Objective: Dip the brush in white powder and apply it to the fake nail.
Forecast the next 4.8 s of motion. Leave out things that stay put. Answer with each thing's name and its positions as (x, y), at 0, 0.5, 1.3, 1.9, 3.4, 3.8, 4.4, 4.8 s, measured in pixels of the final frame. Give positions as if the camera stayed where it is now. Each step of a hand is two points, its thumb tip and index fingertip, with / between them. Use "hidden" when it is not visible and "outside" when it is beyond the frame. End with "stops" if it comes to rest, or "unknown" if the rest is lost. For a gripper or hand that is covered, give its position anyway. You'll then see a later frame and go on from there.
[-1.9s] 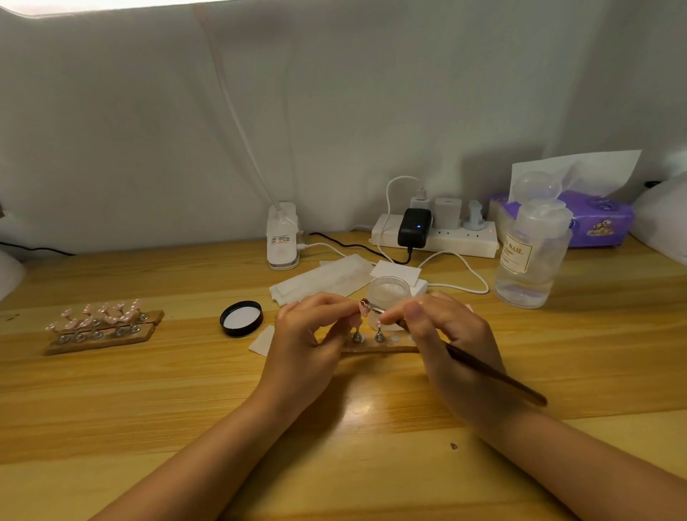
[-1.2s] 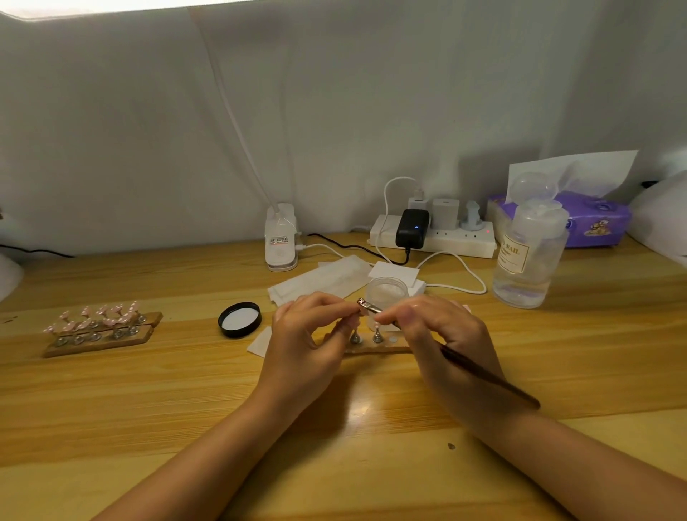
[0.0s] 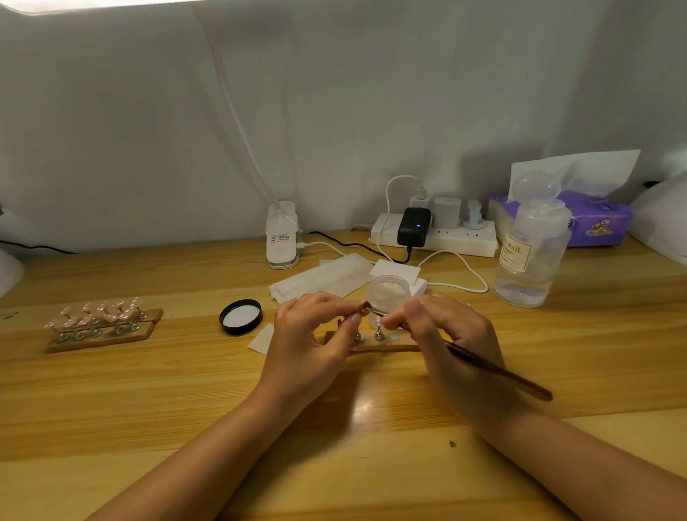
brown-handled nail brush: (458, 351) (481, 348) (481, 348) (458, 352) (440, 341) (467, 323) (451, 337) (453, 335)
pink fake nail on a metal stand: (364, 309) (364, 309) (364, 307) (367, 309) (379, 317) (408, 303) (395, 327) (395, 331)
left hand: (362, 314)/(372, 299) (359, 317)/(373, 302) (364, 315)/(372, 295) (369, 318)/(374, 299) (371, 332)/(387, 308) (389, 339)/(371, 280) (376, 347)/(369, 298) (373, 344)/(366, 299)
right hand: (410, 298)/(381, 320) (433, 292)/(399, 328) (434, 295)/(396, 337) (414, 298)/(381, 320) (373, 329)/(382, 306) (396, 311)/(409, 291) (388, 335)/(393, 316) (389, 342)/(398, 310)

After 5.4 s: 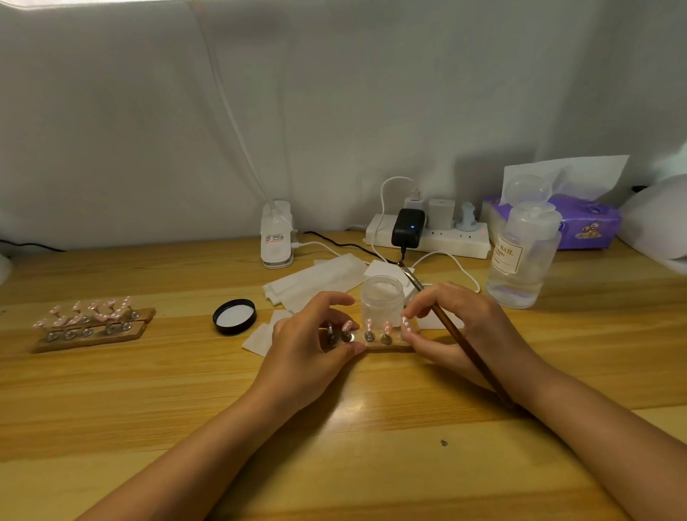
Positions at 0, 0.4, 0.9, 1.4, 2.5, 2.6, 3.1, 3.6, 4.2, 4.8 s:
brown-handled nail brush: (455, 334) (460, 333) (441, 344) (508, 278) (466, 243) (475, 245) (487, 339) (493, 348) (489, 349) (482, 349)
pink fake nail on a metal stand: (406, 327) (408, 325) (383, 326) (360, 315) (358, 305) (358, 305) (362, 310) (365, 312) stops
left hand: (367, 342)/(359, 299) (368, 339)/(364, 298) (389, 355)/(377, 329) (369, 325)/(374, 304) (361, 317)/(368, 298) (359, 318)/(368, 297) (361, 318)/(369, 300) (363, 321)/(372, 299) stops
right hand: (401, 333)/(402, 315) (397, 329)/(407, 309) (372, 333)/(389, 313) (467, 237)/(422, 269) (433, 210)/(435, 250) (442, 215)/(442, 250) (431, 290)/(409, 316) (453, 290)/(407, 327) (442, 294)/(406, 337) (426, 297)/(395, 334)

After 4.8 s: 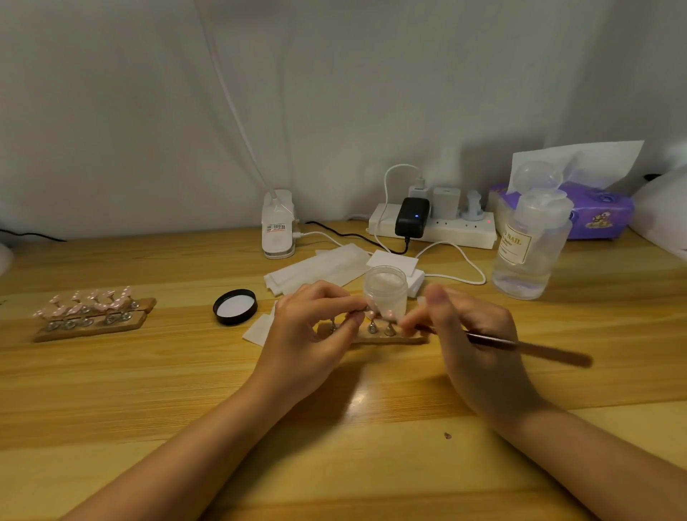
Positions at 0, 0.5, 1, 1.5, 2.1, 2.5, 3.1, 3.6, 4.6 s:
brown-handled nail brush: (488, 341) (487, 342) (470, 345) (485, 335) (485, 355) (472, 350) (471, 348) (486, 353) (495, 349)
right hand: (431, 287)/(398, 324) (439, 282)/(402, 313) (427, 285)/(389, 313) (439, 286)/(406, 303) (429, 290)/(393, 317) (428, 291)/(390, 311) (431, 290)/(389, 312) (434, 291)/(390, 327) (433, 290)/(397, 329)

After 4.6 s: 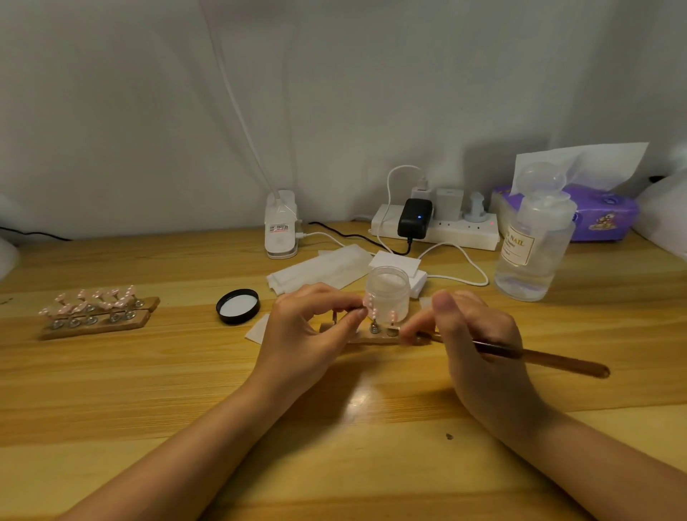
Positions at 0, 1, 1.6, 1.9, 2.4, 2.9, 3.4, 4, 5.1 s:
brown-handled nail brush: (497, 350) (480, 335) (468, 351) (470, 359) (481, 331) (475, 340) (466, 343) (479, 342) (446, 339)
pink fake nail on a metal stand: (368, 304) (366, 306) (369, 304) (367, 306) (367, 304) (364, 296) (362, 299) (368, 302) (385, 311)
left hand: (367, 312)/(374, 290) (364, 313)/(372, 288) (363, 314)/(372, 289) (363, 313)/(372, 290) (368, 312)/(372, 286) (364, 305)/(375, 285) (360, 303)/(377, 293) (360, 304)/(378, 299) (381, 319)/(391, 291)
right hand: (435, 291)/(400, 330) (437, 283)/(400, 307) (411, 295)/(383, 321) (412, 298)/(385, 325) (432, 277)/(403, 305) (419, 284)/(396, 301) (419, 288)/(388, 308) (438, 283)/(395, 310) (377, 324)/(393, 299)

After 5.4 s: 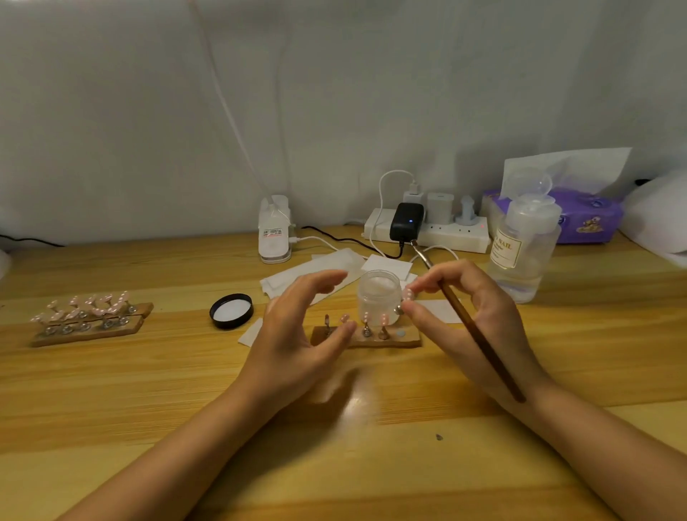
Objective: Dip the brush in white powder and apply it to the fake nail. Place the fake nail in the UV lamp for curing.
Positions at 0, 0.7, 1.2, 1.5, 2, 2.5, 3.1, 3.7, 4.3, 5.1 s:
brown-handled nail brush: (468, 321) (473, 313) (430, 315) stops
pink fake nail on a metal stand: (384, 327) (384, 327) (384, 327) (444, 329) outside outside hidden hidden hidden hidden
pink fake nail on a metal stand: (406, 299) (412, 321) (412, 321) (466, 323) outside outside hidden hidden hidden hidden
wooden nail holder strip: (367, 338) (367, 338) (384, 329) (429, 333) (686, 340) outside outside outside outside outside
left hand: (362, 323)/(353, 267) (342, 342)/(352, 287) (344, 343)/(358, 286) (379, 346)/(406, 292) (625, 322)/(621, 332) outside outside outside (680, 246)/outside (674, 248)/outside
right hand: (395, 304)/(409, 286) (422, 300)/(423, 279) (430, 310)/(408, 298) (469, 313)/(466, 332) outside outside outside outside outside outside

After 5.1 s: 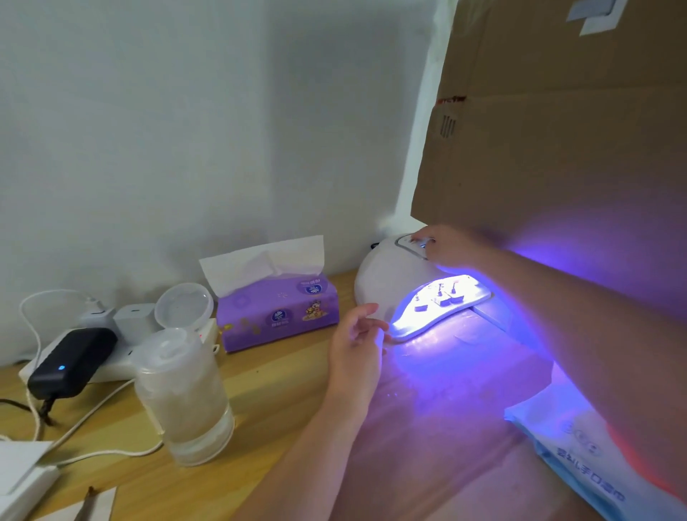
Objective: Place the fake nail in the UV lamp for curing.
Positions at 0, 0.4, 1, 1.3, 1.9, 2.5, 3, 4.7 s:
wooden nail holder strip: (456, 298) (456, 298) (454, 296) (451, 305) (482, 309) (501, 302) hidden hidden
left hand: (371, 330)/(381, 307) (377, 328)/(390, 312) (377, 331)/(396, 317) (376, 328)/(395, 315) (375, 327)/(394, 315) stops
right hand: (428, 241)/(406, 237) (459, 248)/(448, 253) (453, 305)/(462, 302) (439, 320)/(457, 319) (480, 325)/(483, 321) (430, 301)/(440, 297) (444, 303)/(449, 306) unknown

